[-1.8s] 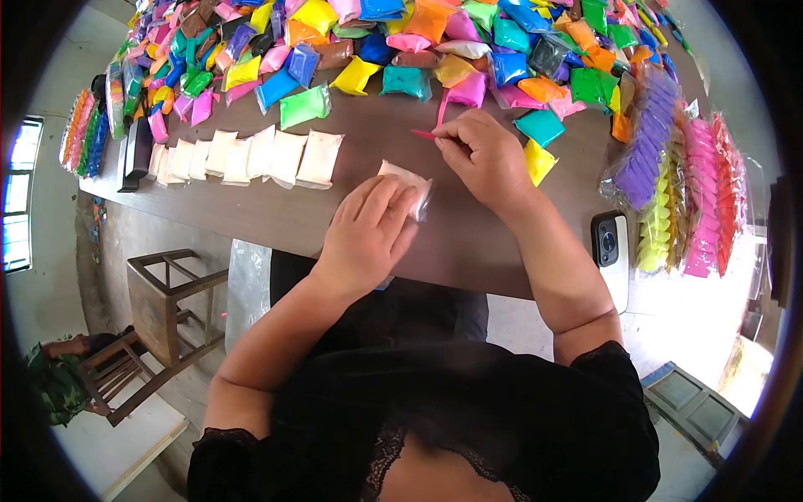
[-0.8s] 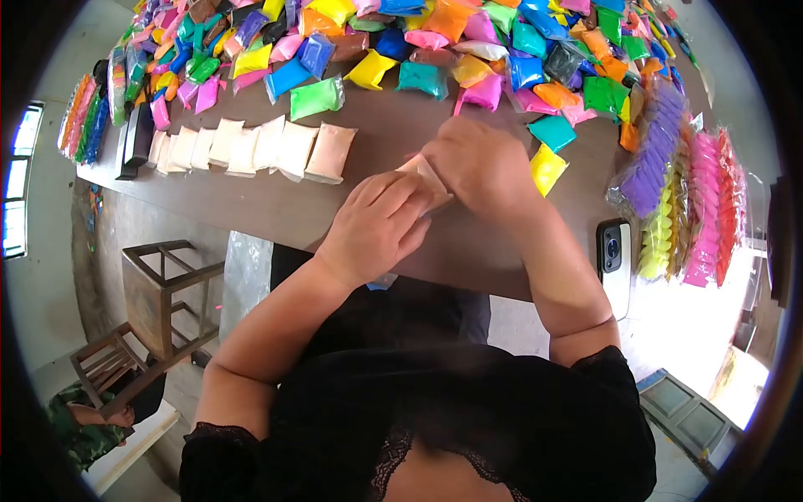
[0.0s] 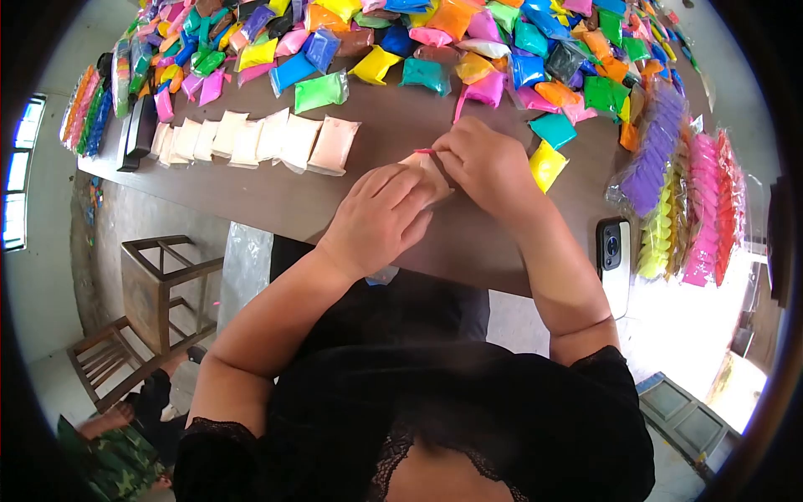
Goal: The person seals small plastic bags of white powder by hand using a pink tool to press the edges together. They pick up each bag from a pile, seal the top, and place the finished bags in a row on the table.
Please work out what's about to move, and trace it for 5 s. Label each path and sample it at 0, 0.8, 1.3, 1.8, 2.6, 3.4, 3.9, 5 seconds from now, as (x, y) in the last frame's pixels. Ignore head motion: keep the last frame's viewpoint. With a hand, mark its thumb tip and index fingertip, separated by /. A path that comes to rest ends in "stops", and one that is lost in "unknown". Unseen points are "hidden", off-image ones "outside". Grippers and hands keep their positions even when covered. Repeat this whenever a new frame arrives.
small plastic bag of white powder: (424, 179) (424, 178) (433, 176) (427, 167) stops
pink plastic tool: (427, 151) (438, 129) (448, 118) (439, 158) (451, 129) (428, 148) (425, 144) (445, 131)
left hand: (420, 214)/(429, 187) (427, 218)/(437, 182) (411, 168)/(406, 141) (426, 192)/(436, 168) (418, 190)/(428, 165) (425, 200)/(429, 172) (425, 201)/(429, 171) (424, 191)/(437, 169)
right hand: (444, 155)/(446, 154) (450, 134)/(452, 130) (463, 129)/(464, 119) (458, 160)/(456, 153) (467, 135)/(466, 128) (444, 151)/(440, 143) (444, 144)/(441, 141) (460, 139)/(459, 134)

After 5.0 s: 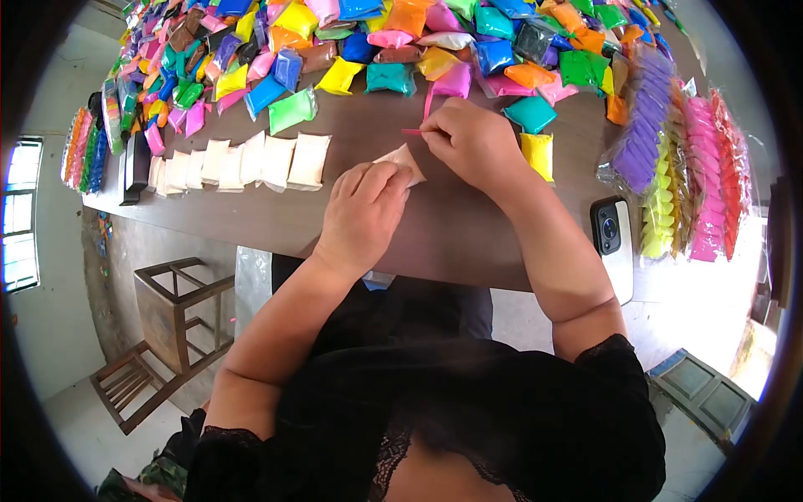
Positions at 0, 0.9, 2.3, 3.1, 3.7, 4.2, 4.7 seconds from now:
small plastic bag of white powder: (399, 167) (370, 155) (385, 173) (388, 175) (434, 212) (437, 211) (428, 216)
pink plastic tool: (414, 132) (412, 117) (410, 164) (415, 200) (487, 248) (513, 192) (567, 274)
left hand: (399, 195)/(407, 172) (359, 154)/(363, 133) (397, 213)/(400, 180) (395, 213)/(396, 180) (422, 269)/(440, 215) (411, 257)/(437, 212) (404, 245)/(432, 220)
right hand: (429, 137)/(429, 133) (428, 127)/(431, 118) (425, 162)/(423, 154) (437, 195)/(429, 189) (494, 254)/(499, 250) (514, 208)/(520, 202) (558, 286)/(563, 295)

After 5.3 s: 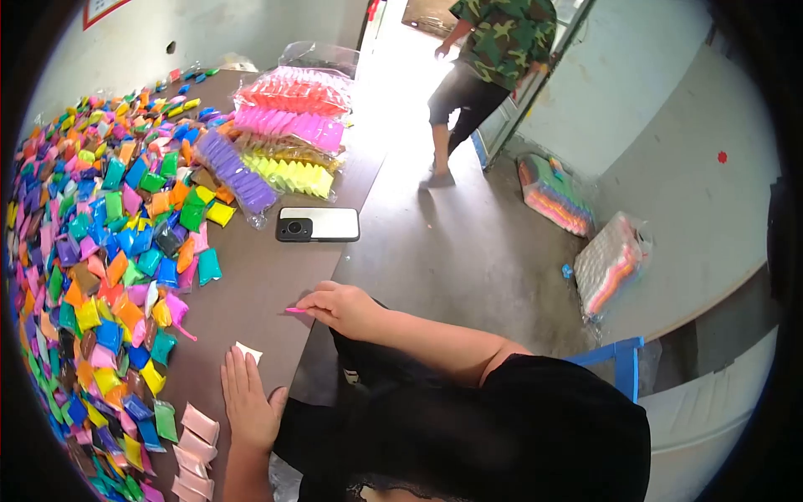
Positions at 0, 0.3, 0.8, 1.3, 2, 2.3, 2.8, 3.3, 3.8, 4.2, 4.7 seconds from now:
pink plastic tool: (297, 310) (268, 319) (260, 326) (261, 327) (259, 314) (259, 313) (260, 317) (272, 305) (247, 320) (235, 342) (235, 338)
left hand: (281, 394)/(247, 356) (278, 398)/(240, 359) (273, 394)/(232, 360) (279, 394)/(248, 363) (268, 394)/(248, 366) (272, 396)/(251, 365) (265, 391)/(252, 372) stops
right hand: (309, 314)/(301, 308) (279, 324)/(271, 317) (269, 328)/(272, 326) (264, 326)/(274, 329) (269, 317)/(270, 319) (266, 317)/(267, 319) (266, 319)/(269, 319) (281, 311)/(281, 310) (256, 320)/(259, 318) (244, 339)/(248, 337) (246, 335)/(245, 332)

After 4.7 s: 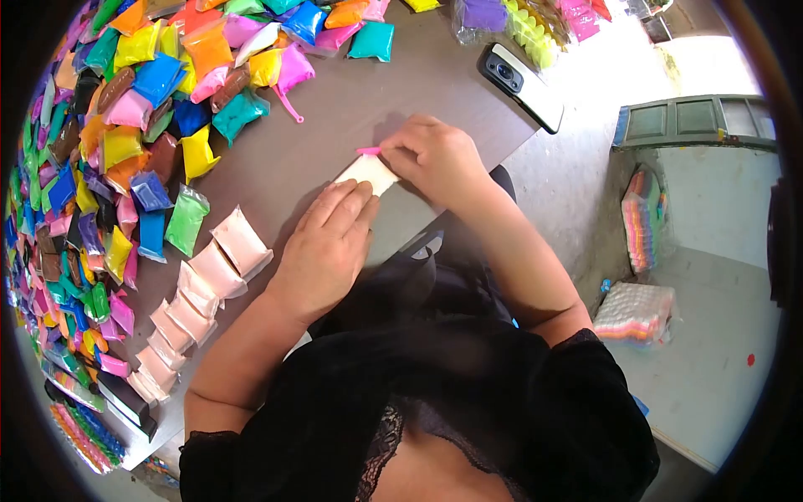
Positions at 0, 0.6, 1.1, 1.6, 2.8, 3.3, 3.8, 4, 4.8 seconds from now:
small plastic bag of white powder: (368, 177) (354, 188) (364, 210) (362, 204) (363, 205) (366, 203) (355, 198) stops
pink plastic tool: (370, 151) (369, 203) (407, 166) (376, 177) (377, 164) (370, 187) (391, 193) (383, 208) (382, 219)
left hand: (365, 238)/(373, 203) (352, 218)/(345, 176) (345, 212)/(350, 186) (360, 233)/(366, 206) (361, 235)/(368, 210) (362, 236)/(371, 210) (350, 225)/(363, 205) (356, 228)/(365, 206) (360, 232)/(360, 206)
right hand: (390, 156)/(388, 151) (385, 211)/(374, 208) (421, 180)/(422, 169) (394, 187)/(396, 183) (394, 180)/(403, 177) (387, 192)/(391, 185) (410, 204)/(411, 196) (401, 204)/(401, 197) (408, 211)/(397, 209)

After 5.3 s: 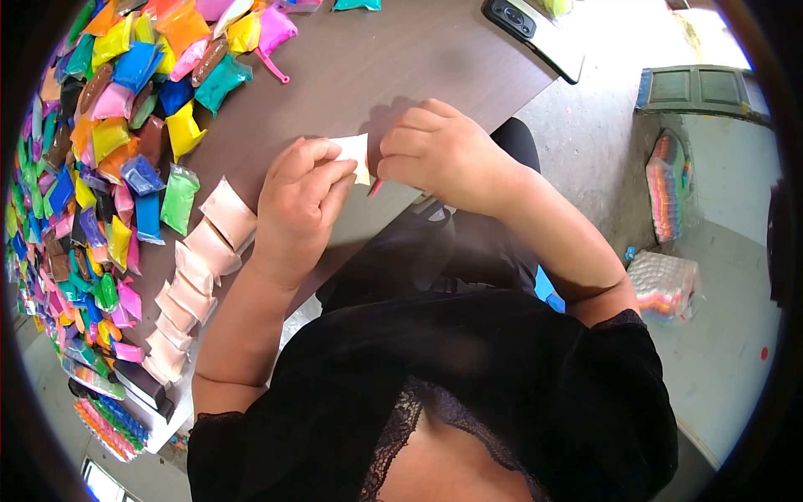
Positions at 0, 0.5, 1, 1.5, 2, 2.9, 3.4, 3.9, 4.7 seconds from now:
small plastic bag of white powder: (348, 158) (349, 159) (347, 159) (347, 160) (359, 187) (373, 158) stops
pink plastic tool: (375, 187) (363, 169) (363, 179) (378, 201) (412, 151) (414, 125) (403, 142) (388, 122) (390, 100)
left hand: (345, 179)/(347, 165) (347, 181)/(346, 167) (348, 181)/(348, 168) (349, 184)/(349, 163) (343, 181)/(340, 146) (363, 200)/(373, 163) (361, 201)/(373, 164) (362, 201)/(373, 166) (365, 207)/(376, 158)
right hand: (406, 175)/(389, 173) (396, 163)/(380, 157) (388, 167)/(374, 165) (412, 192)/(394, 190) (389, 184)/(385, 166) (426, 134)/(430, 129) (419, 153)/(428, 148) (403, 136)/(412, 136) (406, 111)/(406, 101)

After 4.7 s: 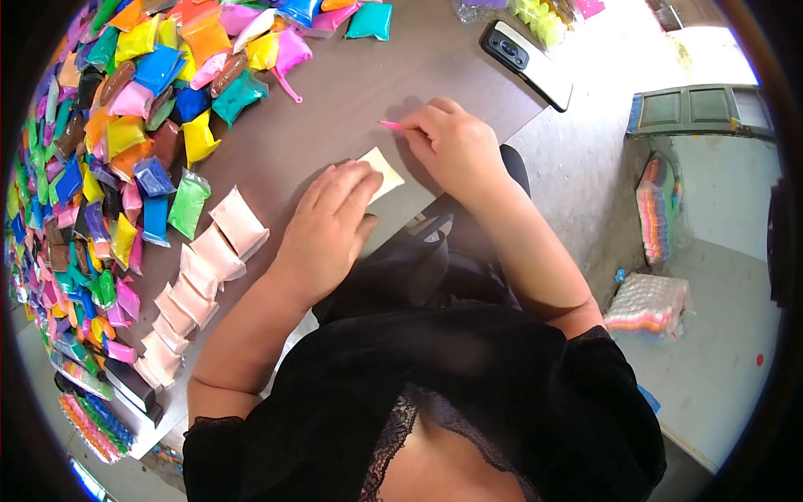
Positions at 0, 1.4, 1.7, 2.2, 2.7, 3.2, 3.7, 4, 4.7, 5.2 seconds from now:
small plastic bag of white powder: (376, 176) (367, 209) (367, 209) (365, 198) (373, 181) (373, 181) (374, 182) (375, 183) (353, 192) (348, 208)
pink plastic tool: (394, 125) (403, 158) (407, 152) (398, 161) (387, 149) (375, 137) (394, 164) (391, 169) (401, 193) (394, 198)
left hand: (367, 223)/(380, 178) (349, 202)/(358, 181) (354, 201)/(370, 177) (363, 209)/(364, 178) (382, 235)/(383, 189) (380, 234)/(382, 189) (380, 233)/(381, 190) (380, 234)/(381, 192) (355, 201)/(358, 171) (347, 197)/(354, 178)
right hand: (408, 136)/(408, 126) (381, 179)/(382, 183) (386, 172)/(385, 180) (381, 182)/(388, 177) (396, 156)/(400, 147) (391, 154)/(386, 145) (418, 173)/(410, 163) (416, 172)/(415, 166) (376, 216)/(384, 207) (378, 219)/(388, 221)

